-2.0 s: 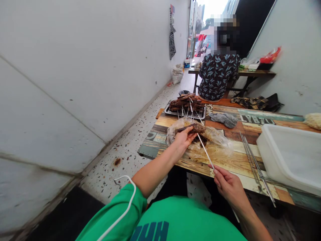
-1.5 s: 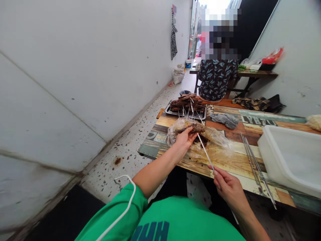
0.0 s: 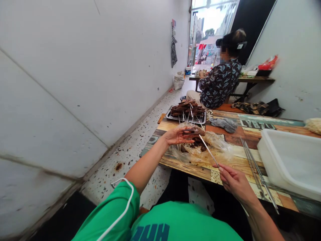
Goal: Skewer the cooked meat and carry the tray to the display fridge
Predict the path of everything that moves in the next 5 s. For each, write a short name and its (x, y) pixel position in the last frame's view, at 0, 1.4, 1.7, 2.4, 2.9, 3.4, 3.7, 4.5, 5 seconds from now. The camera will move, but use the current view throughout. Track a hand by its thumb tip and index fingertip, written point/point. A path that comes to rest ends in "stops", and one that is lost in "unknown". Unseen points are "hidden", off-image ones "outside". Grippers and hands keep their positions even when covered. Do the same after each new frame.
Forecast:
flat metal skewer: (220, 168) (221, 169) (221, 170) (219, 169) (218, 165) (218, 163) (216, 161) (238, 161) (235, 167)
brown cooked duck head: (195, 132) (195, 134) (195, 134) (197, 134) (199, 132) (202, 131) (203, 134) (224, 137) (221, 143)
left hand: (186, 128)/(191, 128) (194, 132)/(197, 131) (195, 131)/(197, 131) (199, 132)/(201, 131) (200, 133)/(200, 131) (201, 134)/(204, 132) (202, 138)/(204, 135) (199, 137)/(204, 136) (199, 144)/(201, 140)
right hand: (218, 168)/(209, 166) (222, 171)/(212, 169) (222, 171)/(212, 169) (219, 170)/(211, 167) (218, 166)/(210, 163) (216, 162)/(209, 159) (214, 161)/(209, 158) (235, 161)/(229, 158) (235, 168)/(225, 165)

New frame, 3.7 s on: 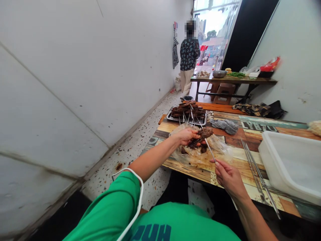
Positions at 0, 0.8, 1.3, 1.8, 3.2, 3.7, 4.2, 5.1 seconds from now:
flat metal skewer: (216, 163) (238, 163) (235, 169) (232, 171) (217, 171) (216, 170) (216, 168) (220, 169)
brown cooked duck head: (203, 135) (224, 139) (221, 144) (217, 146) (203, 150) stops
left hand: (202, 140)/(204, 136) (199, 138)/(204, 138) (199, 145)/(201, 141) (196, 144)/(197, 143) (193, 129)/(192, 128) unknown
right hand: (214, 162)/(209, 160) (235, 163)/(229, 160) (235, 170)/(225, 167) (231, 172)/(222, 167) (216, 172)/(208, 169) (216, 171)/(208, 168) (216, 171)/(208, 168) (219, 172)/(212, 170)

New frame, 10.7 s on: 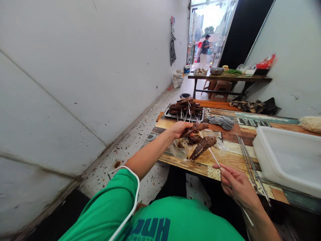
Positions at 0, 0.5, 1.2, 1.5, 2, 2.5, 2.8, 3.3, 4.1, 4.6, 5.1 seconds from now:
flat metal skewer: (220, 167) (219, 167) (218, 165) (217, 164) (217, 162) (216, 159) (213, 155) (238, 151) (216, 155) (216, 157) (221, 163)
brown cooked duck head: (204, 146) (203, 146) (203, 144) (202, 143) (203, 141) (205, 142) (203, 141) (226, 135) (205, 143) (205, 145) (208, 150)
brown cooked duck head: (197, 128) (197, 128) (199, 130) (199, 130) (201, 130) (202, 132) (200, 132) (222, 124) (200, 133) (197, 133) (197, 131)
left hand: (194, 127)/(198, 126) (194, 126)/(198, 125) (196, 129)/(200, 127) (197, 129)/(200, 128) (198, 130)/(200, 129) (199, 131)/(200, 130) (198, 131)/(200, 130) (196, 124)/(198, 126) (202, 133)/(201, 131) (197, 133)/(197, 131) (196, 130)/(198, 128)
right hand: (220, 168)/(211, 165) (219, 168)/(210, 164) (216, 164)/(209, 162) (215, 163)/(208, 161) (214, 161)/(208, 159) (213, 157)/(208, 156) (211, 153)/(207, 154) (234, 149)/(229, 149) (215, 155)/(210, 155) (216, 158)/(209, 157) (220, 163)/(212, 162)

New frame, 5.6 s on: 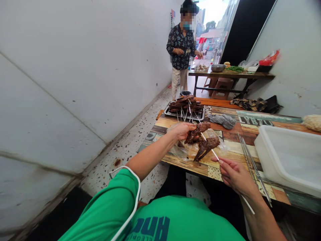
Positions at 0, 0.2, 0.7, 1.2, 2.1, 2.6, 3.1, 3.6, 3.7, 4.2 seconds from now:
flat metal skewer: (220, 161) (219, 161) (218, 158) (218, 158) (216, 158) (217, 156) (213, 154) (241, 150) (245, 144) (219, 112)
brown cooked duck head: (207, 147) (207, 146) (206, 145) (206, 145) (205, 145) (204, 144) (202, 141) (232, 132) (235, 127) (212, 101)
brown cooked duck head: (199, 131) (199, 130) (200, 130) (200, 130) (199, 130) (199, 131) (199, 131) (229, 123) (233, 116) (210, 96)
right hand: (217, 160)/(209, 157) (216, 160)/(209, 157) (215, 158)/(209, 155) (217, 159)/(210, 157) (215, 158)/(209, 157) (215, 158)/(210, 156) (212, 152)/(207, 153) (238, 145)/(235, 146) (241, 142)/(238, 143) (215, 109)/(215, 111)

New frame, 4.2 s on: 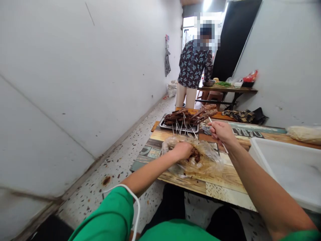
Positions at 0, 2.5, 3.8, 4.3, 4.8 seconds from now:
flat metal skewer: (213, 126) (182, 118) stops
brown cooked duck head: (206, 115) (179, 114) stops
brown cooked duck head: (204, 110) (179, 110) stops
clear plastic bag of meat: (192, 156) (193, 155) (188, 145) (186, 130) (208, 140)
right hand: (208, 122)/(209, 124) (203, 150)/(203, 143) (204, 157)/(204, 160) (207, 138)/(207, 142) (227, 150)/(228, 155)

